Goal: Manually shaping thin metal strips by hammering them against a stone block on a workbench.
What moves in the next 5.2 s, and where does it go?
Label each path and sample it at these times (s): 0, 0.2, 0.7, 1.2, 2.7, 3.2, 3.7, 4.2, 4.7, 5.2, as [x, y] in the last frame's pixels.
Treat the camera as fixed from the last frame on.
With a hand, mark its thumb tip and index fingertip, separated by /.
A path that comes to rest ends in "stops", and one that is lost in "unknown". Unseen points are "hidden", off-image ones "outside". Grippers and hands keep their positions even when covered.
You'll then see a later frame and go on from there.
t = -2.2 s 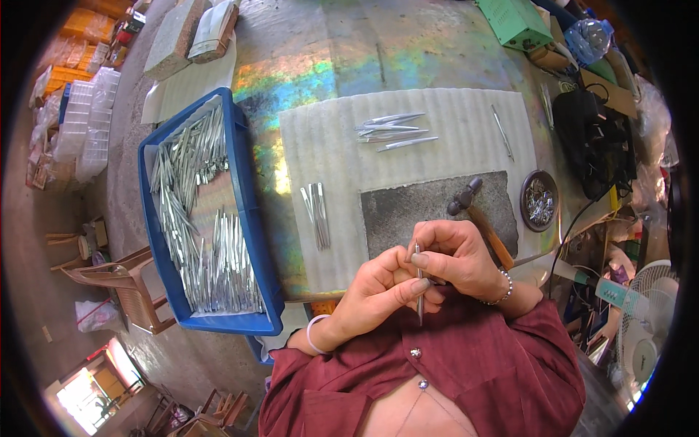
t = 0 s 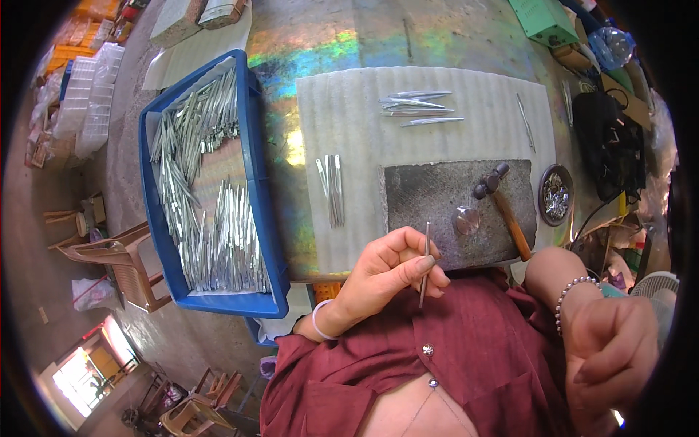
ball-peen hammer with wooden handle: [503, 208] [503, 208] [503, 208] [503, 208] [568, 190] [585, 194] [551, 208] [507, 223] [501, 221] [510, 216]
metal tweezers strip: [425, 264] [420, 265] [330, 212] hidden hidden hidden hidden hidden hidden hidden
metal tweezers strip: hidden hidden hidden hidden [399, 175] [403, 221] [423, 208] [432, 215] [426, 215] [412, 210]
left hand: [426, 260]/[432, 255] [422, 256]/[429, 253] [330, 235]/[324, 221] [327, 188]/[325, 186] [367, 189]/[370, 180] [413, 218]/[424, 206] [439, 223]/[446, 218] [438, 225]/[452, 225] [439, 230]/[450, 225] [422, 220]/[434, 218]

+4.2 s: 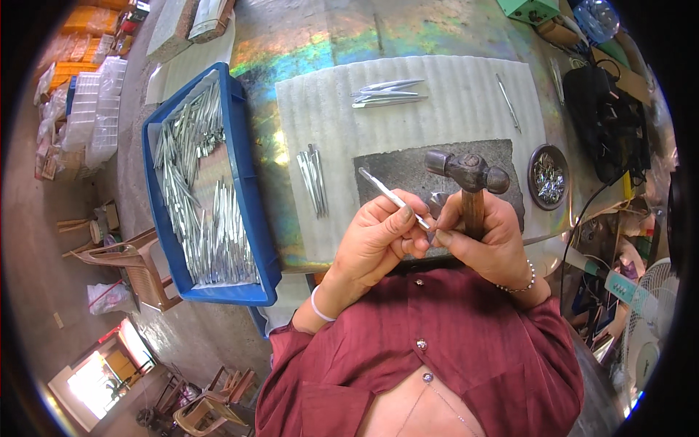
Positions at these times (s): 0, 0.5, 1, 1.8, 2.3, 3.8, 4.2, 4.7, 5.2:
ball-peen hammer with wooden handle: [472, 202] [469, 199] [482, 195] [486, 198] [424, 195] [470, 193] [463, 242] [422, 275] [604, 397]
metal tweezers strip: [394, 199] [389, 199] [377, 196] [382, 194] [354, 217] [389, 211] [408, 219] [432, 228] [431, 226]
left hand: [400, 208]/[417, 208] [402, 213]/[415, 208] [387, 205]/[400, 202] [415, 206]/[420, 199] [388, 224]/[390, 218] [410, 212]/[415, 207] [415, 232]/[427, 216] [429, 232]/[430, 211] [416, 222]/[428, 214]
right hand: [444, 236]/[444, 223] [443, 233]/[445, 225] [454, 226]/[455, 196] [461, 221]/[464, 193] [433, 221]/[420, 184] [455, 213]/[456, 197] [451, 252]/[451, 222] [441, 253]/[440, 247] [574, 411]/[568, 404]

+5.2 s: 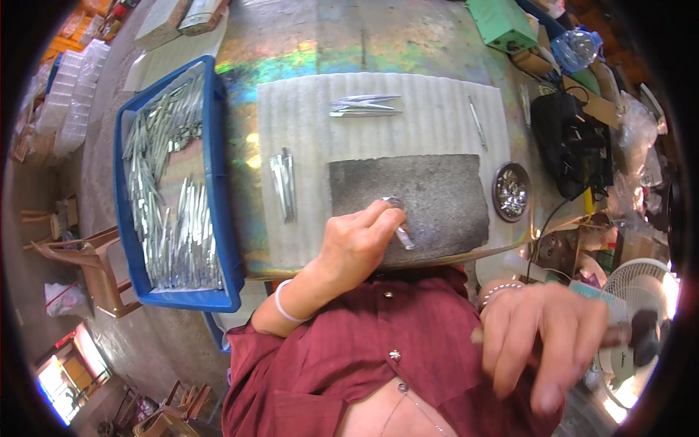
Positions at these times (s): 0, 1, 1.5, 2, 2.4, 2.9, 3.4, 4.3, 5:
ball-peen hammer with wooden handle: [606, 336] [470, 266] [472, 272] [463, 275] [484, 278] [432, 193] [420, 180] stops
metal tweezers strip: [400, 232] [406, 228] [405, 229] [404, 231] [407, 231] [321, 189] [339, 188] [408, 226] [403, 227]
slim pointed metal tool: [477, 122] [477, 122] [477, 122] [477, 122] [477, 122] [477, 122] [472, 113] [449, 264] [449, 270]
right hand: [573, 375]/[566, 367] [478, 285]/[475, 245] [487, 282]/[485, 243] [481, 288]/[477, 246] [492, 283]/[491, 245] [454, 219]/[447, 187] [475, 120]/[479, 108] [410, 227]/[406, 214] [398, 235]/[405, 222]

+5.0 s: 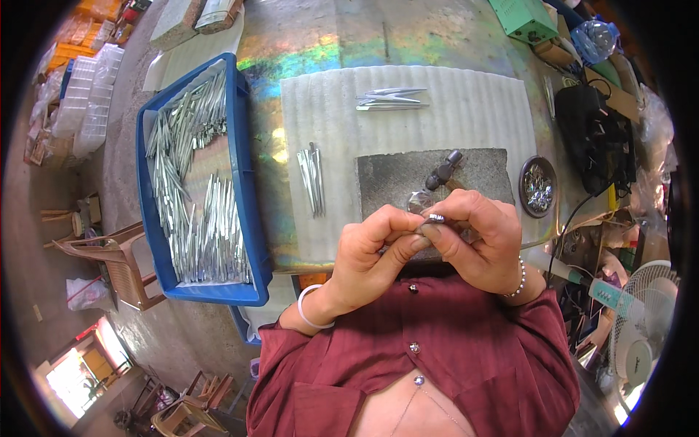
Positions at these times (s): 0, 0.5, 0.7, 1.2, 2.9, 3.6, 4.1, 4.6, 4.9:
metal tweezers strip: [434, 221] [426, 237] [429, 238] [446, 256] [447, 228] [452, 240] [450, 235] [448, 230] [456, 221]
slim pointed metal tool: [472, 271] [467, 274] [465, 275] [460, 278] hidden hidden hidden hidden hidden
left hand: [422, 239]/[422, 226] [430, 225]/[427, 219] [436, 223]/[429, 218] [456, 237]/[446, 242] [452, 191]/[448, 213] [467, 215]/[450, 233] [465, 205]/[452, 225] [464, 198]/[451, 218] [477, 191]/[459, 210]
right hand: [429, 229]/[436, 216] [436, 186]/[443, 199] [436, 180]/[447, 197] [460, 200]/[466, 217] [464, 172]/[467, 191] [476, 189]/[474, 198] [471, 182]/[472, 197] [469, 178]/[472, 194] [484, 171]/[482, 186]

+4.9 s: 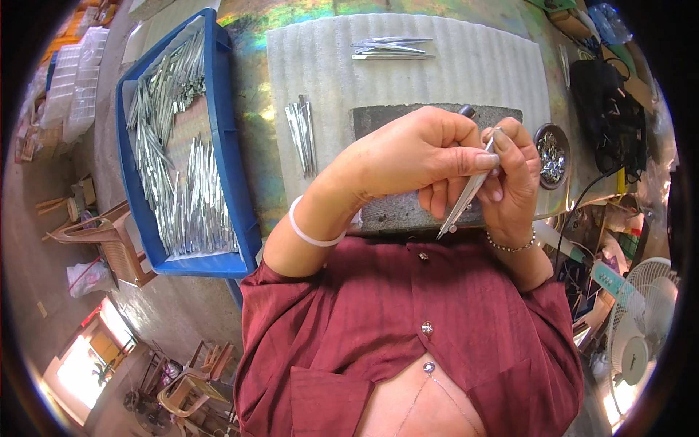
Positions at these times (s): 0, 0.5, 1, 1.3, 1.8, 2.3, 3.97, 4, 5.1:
metal tweezers strip: [469, 188] [487, 176] [470, 203] [456, 201] [460, 199] [495, 200] [440, 174] [442, 180] [404, 207]
left hand: [495, 155]/[473, 176] [520, 152]/[490, 168] [498, 173]/[474, 193] [476, 165]/[456, 188] [486, 166]/[464, 188] [524, 179]/[501, 191] [399, 182]/[397, 179] [404, 191]/[400, 186] [404, 219]/[406, 212]
right hand: [502, 133]/[500, 150] [521, 127]/[518, 141] [496, 141]/[493, 160] [478, 137]/[480, 157] [489, 140]/[485, 156] [524, 148]/[522, 161] [452, 182]/[439, 161] [452, 182]/[439, 165] [400, 183]/[405, 184]

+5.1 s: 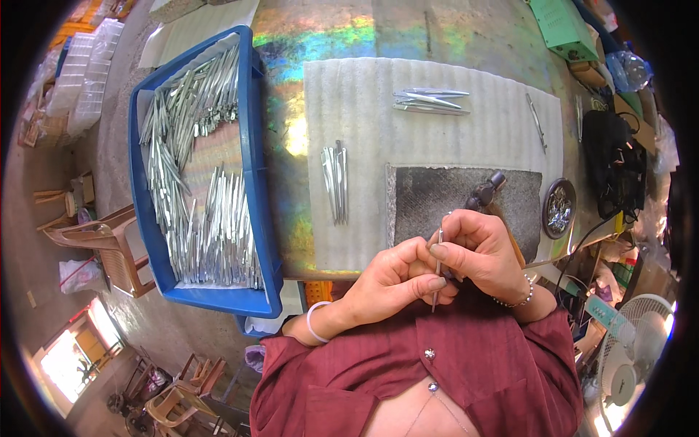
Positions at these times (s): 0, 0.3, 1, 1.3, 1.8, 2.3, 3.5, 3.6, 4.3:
metal tweezers strip: [438, 268] [435, 269] [331, 168] hidden hidden hidden hidden hidden hidden
left hand: [438, 279]/[438, 271] [435, 274]/[438, 267] [333, 163]/[326, 153] [334, 196]/[325, 179] outside/[531, 435] outside unknown
right hand: [438, 248]/[442, 248] [435, 246]/[438, 246] [433, 285]/[425, 261] [471, 282]/[470, 256] unknown

